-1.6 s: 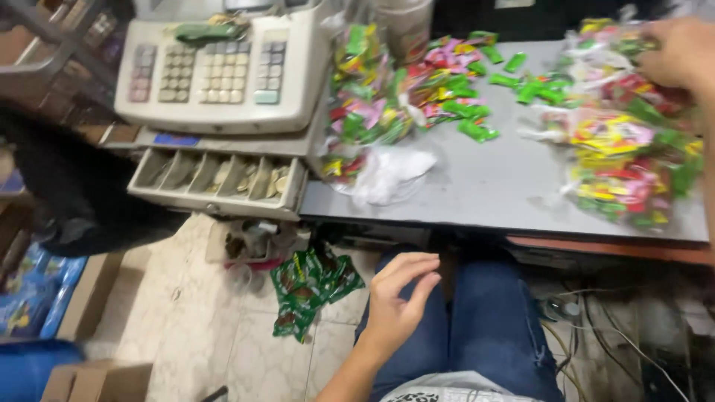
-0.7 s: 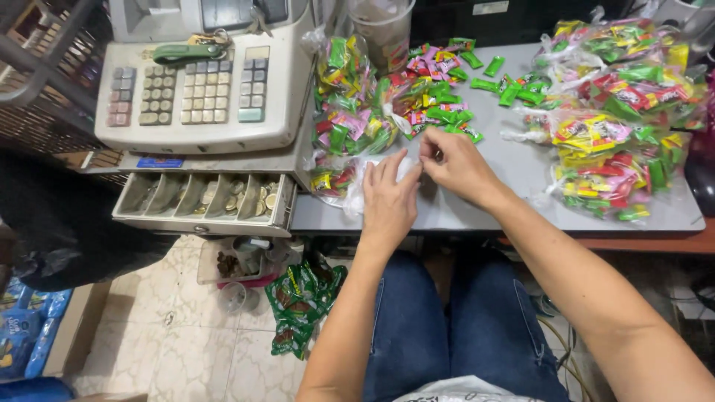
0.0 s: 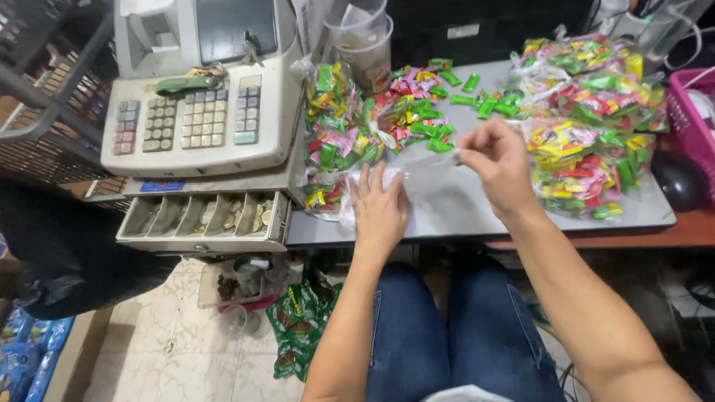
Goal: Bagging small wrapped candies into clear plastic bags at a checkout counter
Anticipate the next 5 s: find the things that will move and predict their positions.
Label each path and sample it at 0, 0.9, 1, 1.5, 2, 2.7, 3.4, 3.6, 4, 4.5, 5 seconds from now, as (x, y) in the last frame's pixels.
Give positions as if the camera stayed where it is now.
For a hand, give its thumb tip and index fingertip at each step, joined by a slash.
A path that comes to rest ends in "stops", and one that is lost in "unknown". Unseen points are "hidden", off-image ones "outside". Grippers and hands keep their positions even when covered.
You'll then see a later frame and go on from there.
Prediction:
clear plastic bag: (430, 179) (444, 303) (452, 318) (449, 291) (465, 272) (482, 275) (470, 285) (465, 288) (476, 284) (485, 297) (431, 118)
left hand: (402, 196)/(401, 180) (437, 325)/(457, 235) (475, 312)/(462, 244) (429, 264)/(433, 272) (413, 270)/(400, 244) (465, 288)/(443, 253) (443, 280)/(428, 247) (440, 276)/(422, 248) (476, 302)/(449, 285) (489, 312)/(467, 285) (428, 119)/(428, 100)
right hand: (456, 152)/(478, 146) (471, 268)/(451, 259) (463, 287)/(444, 279) (485, 266)/(481, 244) (539, 249)/(557, 228) (460, 308)/(475, 296) (493, 291)/(499, 252) (491, 290)/(494, 258) (495, 274)/(522, 280) (498, 273)/(523, 282) (433, 79)/(430, 63)

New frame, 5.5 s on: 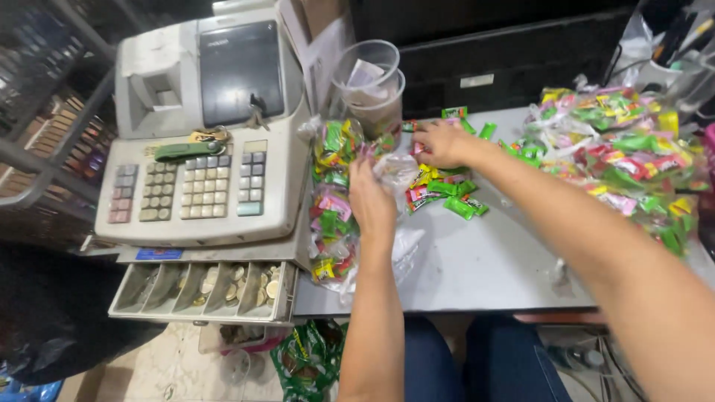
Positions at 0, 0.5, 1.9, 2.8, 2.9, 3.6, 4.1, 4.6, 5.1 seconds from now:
clear plastic bag: (394, 179) (384, 175) (390, 179) (453, 167) (446, 165) (430, 175) (434, 197) (392, 166) (416, 174)
pile of loose wrapped candies: (445, 179) (460, 180) (473, 183) (488, 189) stops
left hand: (374, 183)/(377, 163) (361, 182)/(365, 161) (369, 171)/(370, 157) (429, 170)/(452, 161) (420, 171)/(441, 155) (418, 175)/(427, 152) (427, 183)/(442, 157) (370, 168)/(359, 146) (404, 167)/(412, 144)
right hand: (413, 158)/(413, 145) (417, 147)/(405, 132) (452, 160)/(446, 166) (470, 161)/(471, 149) (481, 130)/(468, 120) (491, 174)/(483, 165) (454, 177)/(433, 179) (425, 197)/(417, 187) (427, 157)/(414, 155)

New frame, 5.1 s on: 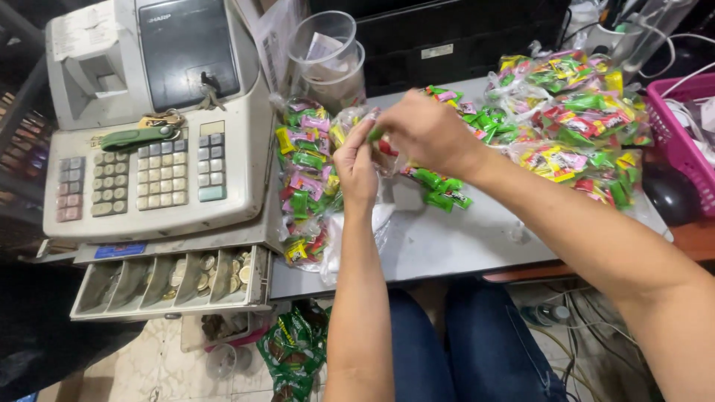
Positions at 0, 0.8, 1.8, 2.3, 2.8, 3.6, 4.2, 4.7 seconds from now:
clear plastic bag: (380, 148) (370, 131) (394, 149) (411, 149) (429, 146) (407, 161) (406, 161) (412, 160)
left hand: (367, 142)/(373, 118) (337, 152)/(339, 149) (390, 145)/(390, 122) (375, 136)/(394, 130) (401, 129)/(408, 116) (396, 135)/(390, 121) (397, 139)/(397, 118) (411, 144)/(412, 126)
right hand: (388, 130)/(375, 128) (406, 77)/(395, 74) (396, 117)/(379, 123) (422, 165)/(418, 158) (444, 147)/(444, 140) (449, 96)/(439, 92) (465, 139)/(460, 132) (387, 112)/(382, 95)

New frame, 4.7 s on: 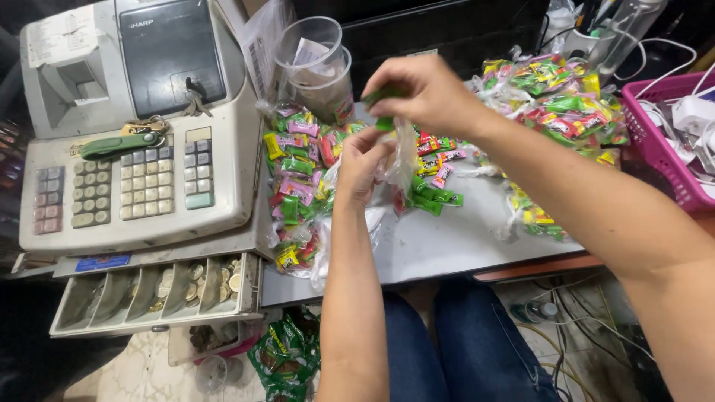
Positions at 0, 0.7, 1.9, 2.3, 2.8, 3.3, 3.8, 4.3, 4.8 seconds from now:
clear plastic bag: (398, 160) (398, 172) (388, 148) (379, 137) (391, 115) (395, 115) (382, 129) stops
left hand: (396, 144)/(396, 127) (381, 143)/(387, 119) (367, 141)/(357, 105) (350, 138)/(334, 102) (346, 126)/(333, 106) (368, 127)/(362, 115) (386, 131)/(376, 128) (397, 132)/(379, 120) (393, 132)/(376, 121)
right hand: (372, 112)/(366, 96) (381, 130)/(395, 126) (405, 129)/(400, 123) (406, 128)/(401, 130) (425, 128)/(429, 109) (422, 117)/(425, 104) (410, 111)/(408, 127) (407, 122)/(409, 120) (409, 129)/(413, 113)

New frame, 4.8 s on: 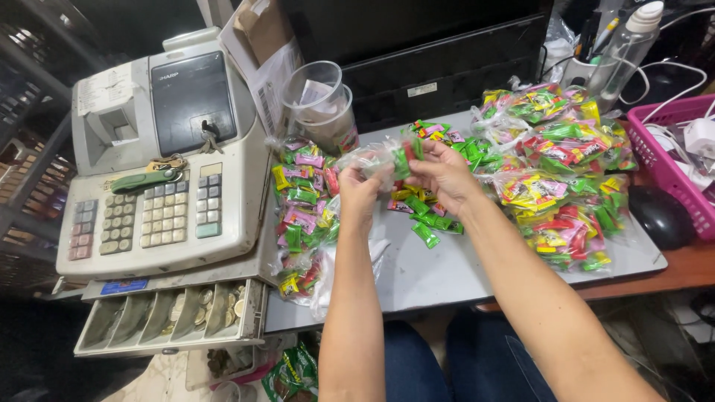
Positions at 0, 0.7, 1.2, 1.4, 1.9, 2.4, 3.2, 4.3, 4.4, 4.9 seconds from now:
clear plastic bag: (382, 162) (384, 184) (384, 196) (382, 188) (379, 186) (380, 183) (379, 191) (370, 189) (366, 187) (382, 186)
left hand: (393, 166)/(377, 155) (375, 168)/(374, 153) (376, 178)/(389, 150) (369, 175)/(373, 150) (363, 166)/(365, 140) (360, 165)/(365, 141) (354, 182)/(365, 156) (345, 176)/(346, 150) (340, 171)/(338, 147) (369, 173)/(371, 148)
right hand: (408, 163)/(411, 147) (433, 196)/(430, 186) (391, 179)/(386, 165) (429, 170)/(431, 142) (431, 187)/(424, 177) (426, 182)/(427, 177) (413, 164)/(406, 158) (407, 177)/(403, 170) (394, 225)/(402, 198) (419, 156)/(411, 152)

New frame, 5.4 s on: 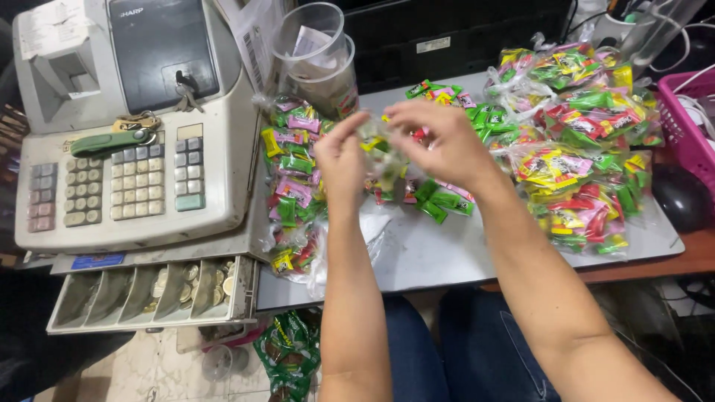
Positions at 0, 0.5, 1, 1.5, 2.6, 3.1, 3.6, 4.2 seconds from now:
clear plastic bag: (380, 159) (364, 154) (386, 162) (380, 157) (374, 153) (380, 154) (387, 165) (391, 156)
left hand: (358, 145)/(372, 116) (338, 142)/(332, 114) (370, 139)/(376, 110) (376, 134)/(354, 109) (352, 151)/(355, 111) (357, 153)/(362, 109) (362, 146)/(372, 113) (382, 141)/(383, 104)
right hand: (394, 136)/(385, 129) (420, 146)/(408, 143) (381, 131)/(377, 119) (403, 182)/(407, 150) (406, 175)/(406, 165) (432, 128)/(427, 118) (396, 136)/(390, 130) (419, 164)/(426, 139)

